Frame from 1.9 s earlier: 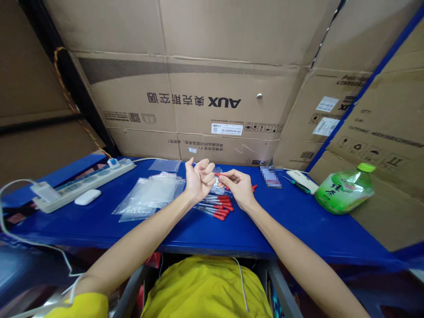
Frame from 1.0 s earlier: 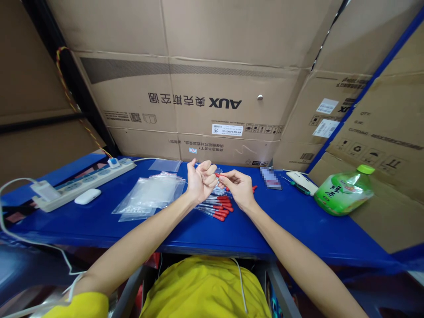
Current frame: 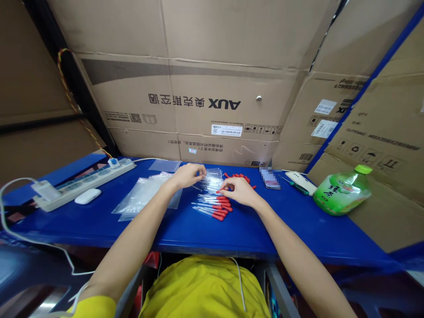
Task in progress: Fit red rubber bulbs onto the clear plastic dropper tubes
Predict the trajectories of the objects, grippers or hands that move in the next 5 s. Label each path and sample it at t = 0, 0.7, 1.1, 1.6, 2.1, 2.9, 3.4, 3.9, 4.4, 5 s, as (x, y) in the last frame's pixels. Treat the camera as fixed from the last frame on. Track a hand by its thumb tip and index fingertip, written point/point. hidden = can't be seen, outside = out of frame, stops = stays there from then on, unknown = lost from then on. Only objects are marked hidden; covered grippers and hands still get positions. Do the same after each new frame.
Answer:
clear dropper tube: hidden hidden hidden hidden (217, 181) (217, 175) (220, 170) (212, 165) (210, 170) (210, 172)
red rubber bulb: hidden hidden hidden hidden hidden (245, 194) (245, 185) (223, 171) (220, 172) (220, 174)
left hand: (205, 177)/(204, 177) (200, 191)/(200, 189) (210, 180)/(213, 181) (218, 192)/(219, 193) (218, 183)/(220, 186) (222, 178)/(220, 175) (221, 168)/(222, 169) (199, 150)/(202, 165) (197, 153)/(200, 168) (197, 153)/(200, 169)
right hand: (221, 192)/(221, 193) (225, 188)/(226, 192) (236, 194)/(237, 196) (231, 193)/(230, 195) (234, 184)/(236, 186) (246, 198)/(249, 195) (248, 187)/(244, 190) (224, 173)/(223, 172) (220, 176)/(219, 175) (218, 177)/(220, 177)

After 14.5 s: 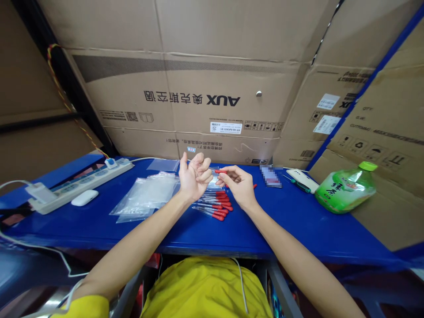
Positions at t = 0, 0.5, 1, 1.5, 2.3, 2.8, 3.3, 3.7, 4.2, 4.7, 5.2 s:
left hand: (188, 152)/(196, 166) (193, 155)/(194, 169) (197, 159)/(193, 171) (195, 156)/(194, 170) (189, 153)/(193, 165) stops
right hand: (219, 175)/(220, 173) (219, 175)/(220, 172) (219, 176)/(220, 174) (219, 175)/(220, 173) (217, 175)/(217, 172) (217, 177)/(218, 176) (217, 176)/(219, 177) (217, 175)/(217, 175) (217, 175)/(215, 178) (218, 176)/(217, 185) (219, 175)/(216, 183)

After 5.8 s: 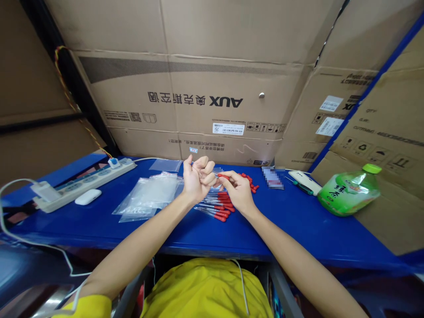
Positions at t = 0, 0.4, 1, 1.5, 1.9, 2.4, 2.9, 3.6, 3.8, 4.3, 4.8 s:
clear dropper tube: (211, 174) (212, 174) (212, 175) (211, 174) (208, 169) (209, 172) (210, 173) (210, 172) (212, 172) (212, 174) (212, 189)
red rubber bulb: (221, 176) (222, 177) (222, 177) (221, 176) (219, 173) (219, 175) (219, 176) (220, 175) (223, 175) (225, 176) (223, 190)
left hand: (194, 153)/(198, 170) (205, 154)/(200, 171) (204, 155)/(200, 171) (204, 154)/(200, 171) (191, 151)/(196, 166) (191, 154)/(196, 166) (193, 155)/(197, 169) (194, 152)/(201, 166) (197, 152)/(202, 166) (200, 158)/(200, 163) (214, 187)/(217, 188)
right hand: (219, 178)/(218, 178) (220, 181)/(216, 179) (220, 181)/(217, 178) (219, 180)/(216, 178) (226, 174)/(219, 183) (223, 175)/(218, 185) (221, 177)/(220, 187) (223, 177)/(219, 183) (223, 178)/(221, 179) (224, 179)/(222, 178) (225, 189)/(224, 193)

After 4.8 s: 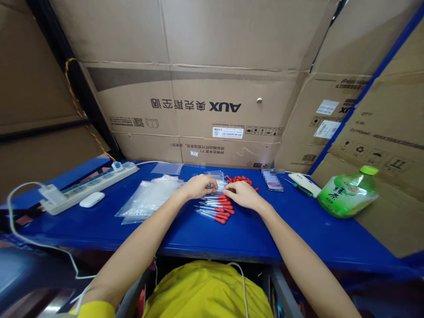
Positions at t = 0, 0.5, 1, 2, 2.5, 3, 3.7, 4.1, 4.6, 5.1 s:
clear dropper tube: hidden hidden (219, 179) (218, 176) (216, 174) (211, 176) stops
red rubber bulb: hidden hidden (231, 177) (228, 177) (225, 176) (221, 177) (220, 178) (222, 179) (221, 180) (221, 176)
left hand: (214, 190)/(217, 190) (217, 192)/(219, 193) (225, 182)/(227, 180) (225, 177)/(222, 178) (205, 160)/(215, 175) (195, 158)/(200, 173) (197, 158)/(201, 174) (197, 157)/(202, 175) (196, 156)/(203, 177) (196, 159)/(201, 171)
right hand: (225, 192)/(224, 195) (232, 193)/(230, 195) (231, 176)/(231, 178) (226, 176)/(233, 176) (223, 176)/(230, 177) (219, 181)/(219, 181) (218, 181)/(220, 183) (219, 182)/(219, 184) (221, 184)/(218, 184) (221, 181)/(220, 177)

